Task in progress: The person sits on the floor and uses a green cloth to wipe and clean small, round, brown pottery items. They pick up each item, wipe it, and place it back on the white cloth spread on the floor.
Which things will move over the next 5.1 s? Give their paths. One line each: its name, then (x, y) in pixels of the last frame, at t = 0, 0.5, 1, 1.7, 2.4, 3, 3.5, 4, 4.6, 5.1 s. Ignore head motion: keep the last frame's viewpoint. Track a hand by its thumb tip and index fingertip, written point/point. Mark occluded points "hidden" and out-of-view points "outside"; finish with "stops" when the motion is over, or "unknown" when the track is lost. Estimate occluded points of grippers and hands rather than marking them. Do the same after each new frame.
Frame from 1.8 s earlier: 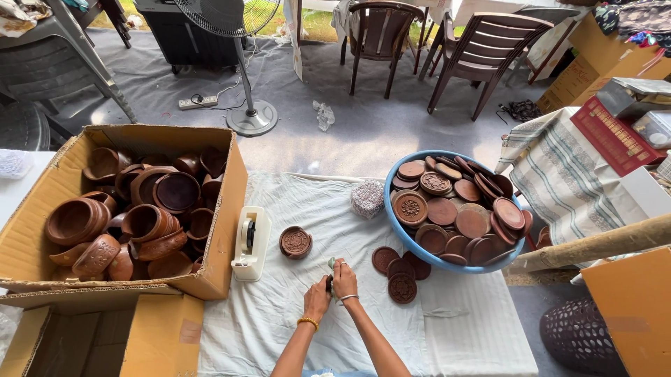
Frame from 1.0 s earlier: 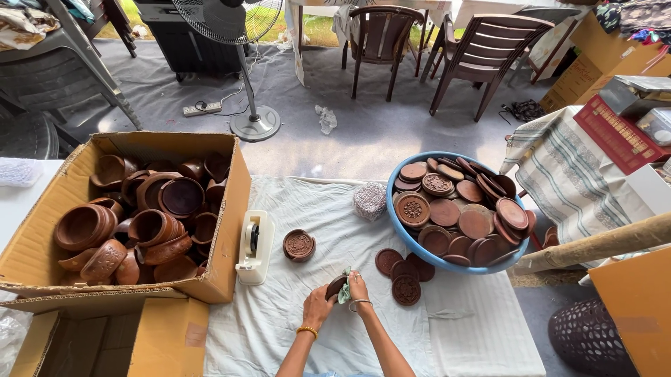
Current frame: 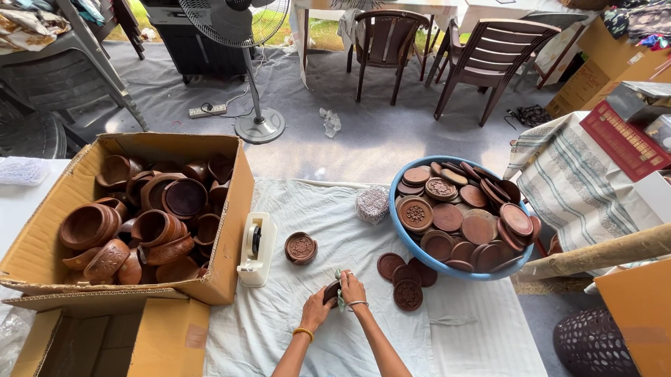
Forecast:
green cloth: (341, 291) (341, 294) (339, 280) (337, 285) (331, 280) (328, 281) (342, 275) (327, 291) (332, 287) (336, 287)
right hand: (342, 272)/(340, 272) (346, 275)/(344, 275) (340, 275)/(339, 273) (340, 270)/(337, 271) (334, 277)/(332, 273) (325, 282)/(323, 275) (345, 275)/(347, 269) (330, 293)/(325, 286) (334, 293)/(325, 285) (339, 291)/(329, 284)

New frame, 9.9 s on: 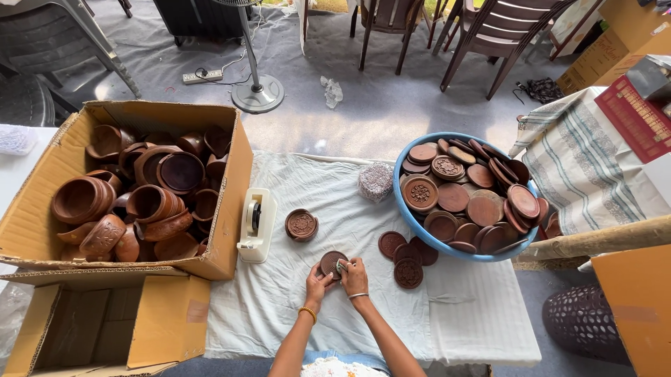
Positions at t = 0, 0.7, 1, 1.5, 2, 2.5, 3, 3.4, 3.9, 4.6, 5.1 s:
green cloth: (342, 266) (339, 257) (340, 271) (327, 261) (343, 271) (327, 264) (344, 271) (327, 262) (343, 276) (343, 264) (340, 260)
right hand: (342, 266)/(341, 259) (338, 256)/(335, 253) (341, 272)/(341, 265) (330, 261)/(325, 258) (342, 274)/(339, 266) (328, 263)/(323, 258) (345, 274)/(341, 267) (330, 262)/(325, 257) (340, 278)/(338, 272) (342, 267)/(341, 261) (338, 261)/(338, 257)

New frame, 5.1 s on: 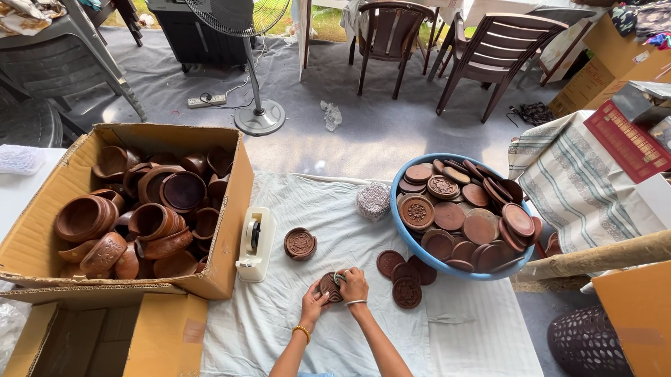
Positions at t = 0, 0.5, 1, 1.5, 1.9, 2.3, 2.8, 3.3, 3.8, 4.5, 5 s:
green cloth: (340, 276) (340, 278) (341, 279) (336, 278) (341, 296) (343, 276) (341, 283) (334, 291) (339, 277) (341, 280) (344, 280)
left hand: (329, 291)/(324, 277) (329, 291)/(322, 277) (328, 292)/(323, 276) (326, 292)/(320, 277) (328, 293)/(326, 284) (330, 288)/(331, 287) (330, 291)/(329, 287) (327, 285)/(331, 287) (326, 283)/(333, 289) (325, 283)/(334, 300) (331, 288)/(331, 304)
right hand: (338, 278)/(338, 273) (338, 280)/(337, 275) (340, 279)/(340, 273) (333, 279)/(332, 274) (341, 295)/(338, 289) (343, 276)/(339, 272) (340, 284)/(337, 279) (333, 291)/(335, 286) (336, 277)/(337, 274) (341, 281)/(340, 276) (342, 284)/(341, 281)

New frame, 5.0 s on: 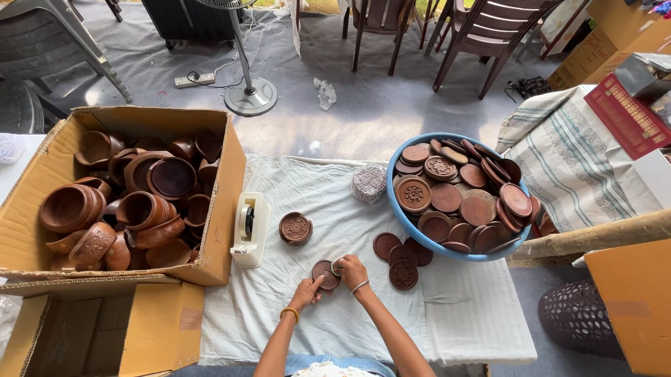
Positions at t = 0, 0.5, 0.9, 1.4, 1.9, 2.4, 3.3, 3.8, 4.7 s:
green cloth: (337, 267) (334, 280) (337, 263) (340, 268) (329, 278) (339, 270) (345, 278) (341, 264) (337, 260)
left hand: (324, 274)/(324, 290) (322, 266)/(332, 273) (331, 272)/(336, 277) (331, 274)/(334, 280) (323, 269)/(328, 272) (322, 268)/(331, 277) (321, 268)/(331, 275) (318, 267)/(328, 272) (319, 266)/(327, 270)

